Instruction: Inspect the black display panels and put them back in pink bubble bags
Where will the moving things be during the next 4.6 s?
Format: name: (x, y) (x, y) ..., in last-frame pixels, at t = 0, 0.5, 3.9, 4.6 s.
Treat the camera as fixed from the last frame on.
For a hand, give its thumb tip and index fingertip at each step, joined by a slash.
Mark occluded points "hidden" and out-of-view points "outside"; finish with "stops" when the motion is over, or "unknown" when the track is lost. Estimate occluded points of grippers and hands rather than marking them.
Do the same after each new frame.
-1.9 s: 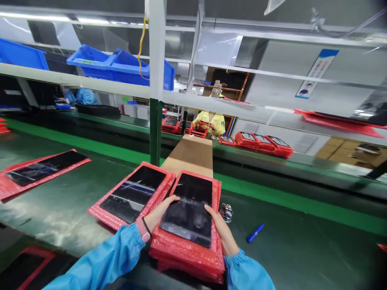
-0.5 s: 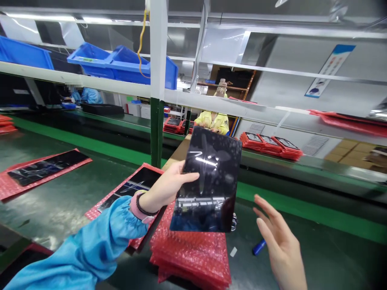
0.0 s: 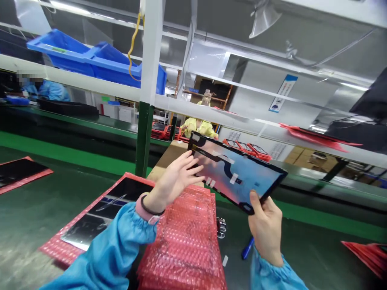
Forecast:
black display panel with clear film: (235, 172) (210, 198) (204, 183) (194, 172)
left hand: (193, 157)/(195, 151) (184, 176)/(188, 173) (168, 165)/(169, 164) (154, 163)/(157, 163)
right hand: (249, 192)/(244, 190) (237, 181)/(236, 174) (236, 198)/(227, 186) (211, 203)/(227, 181)

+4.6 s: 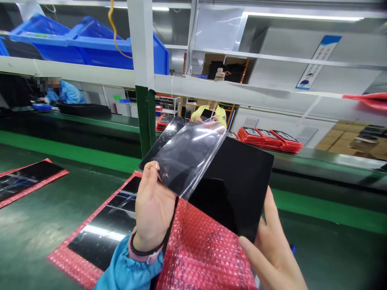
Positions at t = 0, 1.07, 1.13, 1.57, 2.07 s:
black display panel with clear film: (212, 177) (197, 198) (196, 198) (197, 208) (209, 226)
right hand: (243, 228)/(262, 187) (238, 230)/(240, 250) (240, 234)/(238, 250) (253, 231)/(244, 257) (253, 220)/(244, 249)

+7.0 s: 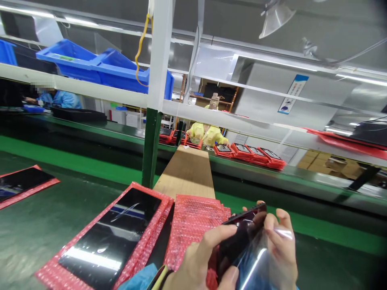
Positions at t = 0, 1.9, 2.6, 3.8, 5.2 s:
black display panel with clear film: (248, 254) (231, 256) (234, 259) (198, 267) (105, 249)
pink bubble bag: (195, 226) (195, 226) (195, 226) (198, 278) (105, 258)
left hand: (228, 287)/(220, 226) (209, 209)/(207, 185) (206, 205)/(208, 186) (176, 245)/(171, 240) (108, 219)/(108, 216)
right hand: (265, 226)/(275, 214) (258, 213)/(264, 210) (261, 222)/(269, 211) (212, 203)/(213, 196) (234, 218)/(232, 214)

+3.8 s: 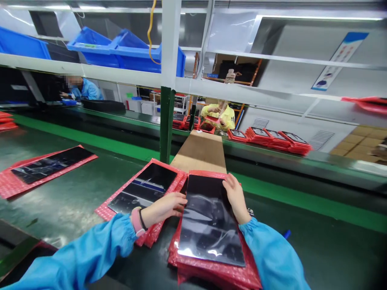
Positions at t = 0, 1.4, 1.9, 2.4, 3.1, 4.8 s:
black display panel with clear film: (209, 216) (137, 198) (138, 195) stops
black display panel with clear film: hidden (213, 212) (213, 214) (222, 211) (246, 177) (244, 181)
pink bubble bag: (209, 226) (138, 206) (139, 200) stops
left hand: (191, 202)/(187, 199) (138, 182)/(137, 180) (188, 212)/(185, 206) (195, 222)/(190, 216) (180, 178)/(184, 181) (212, 171)/(214, 162)
right hand: (224, 176)/(225, 171) (245, 190)/(243, 187) (222, 180)/(223, 177) (241, 168)/(243, 171) (321, 172)/(311, 162) (274, 218)/(262, 197)

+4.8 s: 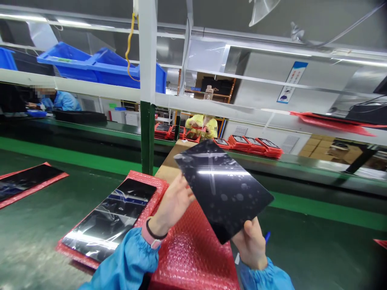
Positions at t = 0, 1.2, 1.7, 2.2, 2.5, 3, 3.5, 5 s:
black display panel with clear film: (223, 188) (239, 195) (258, 205) (221, 184) (214, 178) (205, 177) (202, 179) (194, 202)
left hand: (189, 181)/(191, 172) (246, 257)/(264, 247) (205, 180)/(204, 185) (176, 169)/(177, 168) (164, 163)/(167, 163) (164, 160)/(167, 159) stops

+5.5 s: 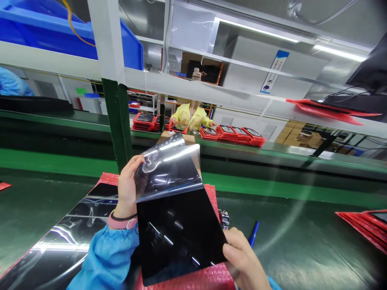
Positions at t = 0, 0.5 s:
black display panel with clear film: (178, 211) (182, 229)
left hand: (143, 158)/(143, 164) (155, 168)/(157, 176)
right hand: (228, 248)/(211, 243) (217, 228)/(209, 239)

